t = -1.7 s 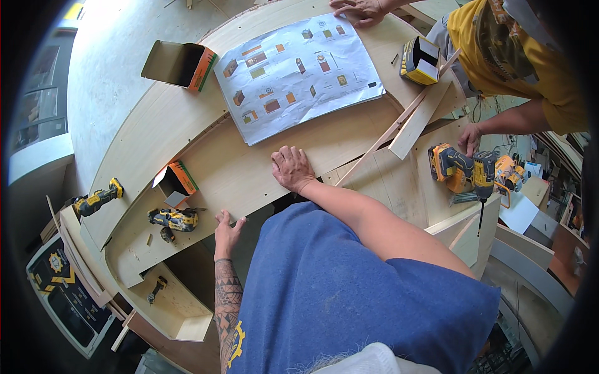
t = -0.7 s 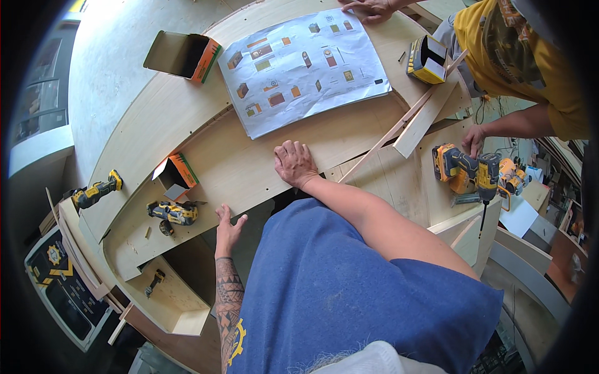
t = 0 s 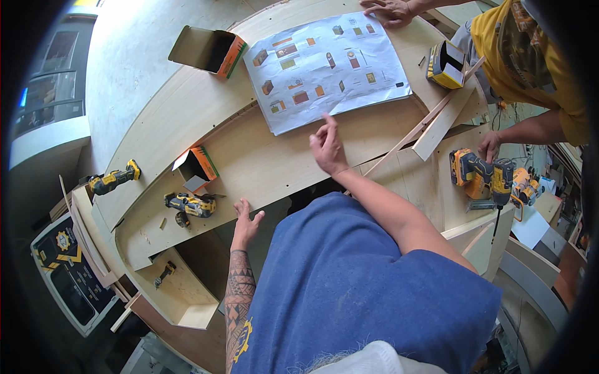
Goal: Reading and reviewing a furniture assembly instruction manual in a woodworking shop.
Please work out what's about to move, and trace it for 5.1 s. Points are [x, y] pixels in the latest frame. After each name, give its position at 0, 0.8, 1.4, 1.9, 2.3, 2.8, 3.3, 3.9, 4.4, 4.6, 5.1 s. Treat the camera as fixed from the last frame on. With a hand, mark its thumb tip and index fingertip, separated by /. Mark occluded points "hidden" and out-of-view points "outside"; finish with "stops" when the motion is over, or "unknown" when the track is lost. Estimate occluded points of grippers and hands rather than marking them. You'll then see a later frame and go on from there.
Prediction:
right hand: [310, 138]/[321, 113] [337, 111]/[345, 100] [342, 128]/[348, 125] [341, 128]/[347, 123] [342, 128]/[348, 124] [343, 128]/[349, 123] [342, 128]/[349, 124] [342, 128]/[349, 123] [343, 128]/[350, 121] [353, 135]/[365, 124] [367, 137]/[382, 127]

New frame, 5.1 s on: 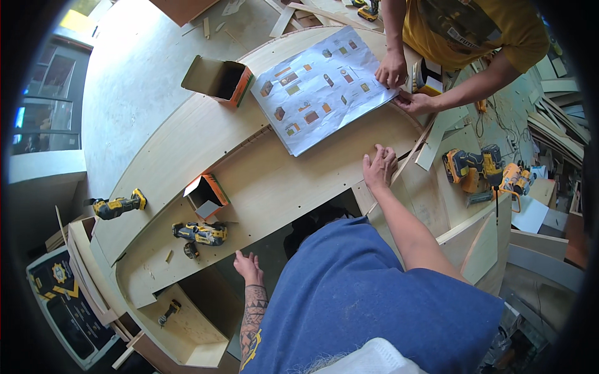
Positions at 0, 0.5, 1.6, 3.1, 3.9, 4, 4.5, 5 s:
right hand: [367, 155]/[379, 143] [380, 161]/[399, 151] stops

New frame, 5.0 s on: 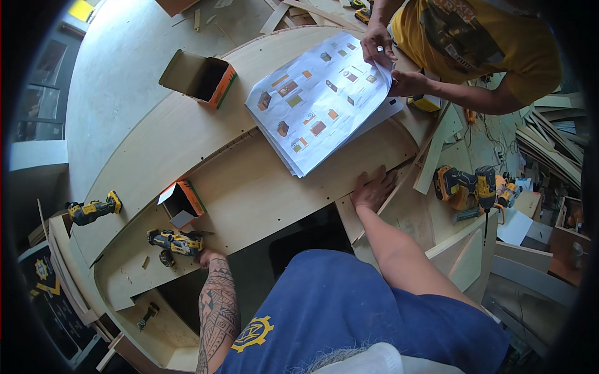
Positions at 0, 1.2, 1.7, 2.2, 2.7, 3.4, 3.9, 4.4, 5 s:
left hand: [216, 259]/[212, 259] [222, 242]/[220, 247] [209, 254]/[206, 258] [213, 265]/[210, 257] [213, 264]/[212, 259] [211, 263]/[211, 261] [211, 265]/[206, 259] [211, 268]/[210, 263] [214, 262]/[213, 258]
right hand: [364, 172]/[384, 163] [377, 165]/[395, 161] [365, 171]/[385, 163] stops

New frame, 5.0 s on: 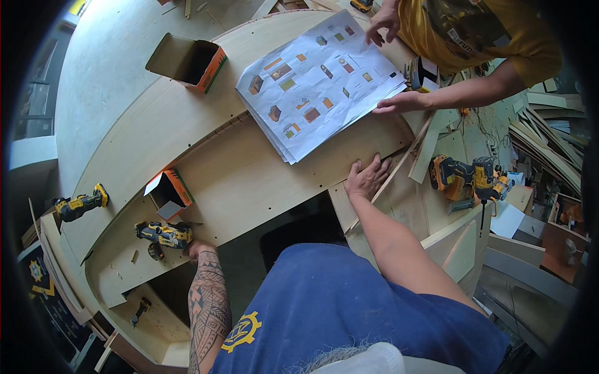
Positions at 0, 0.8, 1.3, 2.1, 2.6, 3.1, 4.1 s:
left hand: [204, 254]/[202, 251] [205, 259]/[200, 254] [204, 254]/[198, 251] [202, 248]/[198, 251] [203, 242]/[200, 248] [200, 248]/[195, 250] [197, 246]/[199, 249]

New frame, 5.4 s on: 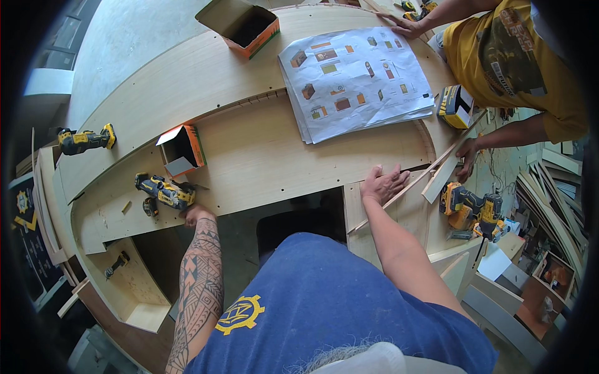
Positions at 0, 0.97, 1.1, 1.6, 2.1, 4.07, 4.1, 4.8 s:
left hand: [197, 213]/[195, 213] [209, 206]/[205, 205] [213, 201]/[208, 205] [207, 212]/[203, 208] [215, 203]/[211, 202] [213, 201]/[211, 200] [213, 201]/[212, 200] [229, 195]/[227, 194]

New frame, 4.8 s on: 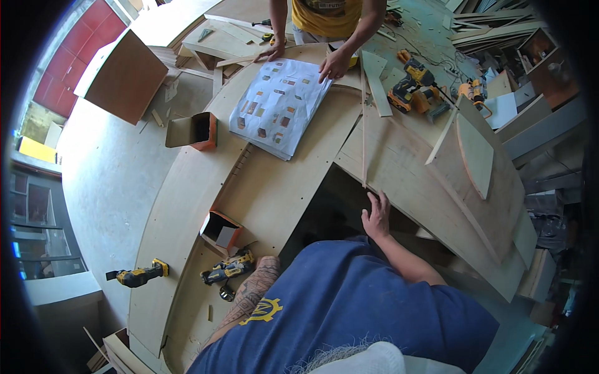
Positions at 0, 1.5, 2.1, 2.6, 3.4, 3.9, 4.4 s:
left hand: [276, 262]/[275, 263] [262, 284]/[268, 288] [275, 283]/[272, 285] [270, 286]/[265, 287] [269, 290]/[266, 291] [276, 286]/[273, 287] [272, 289]/[267, 288]
right hand: [366, 208]/[372, 189] [369, 150]/[399, 150] [367, 152]/[399, 152] stops

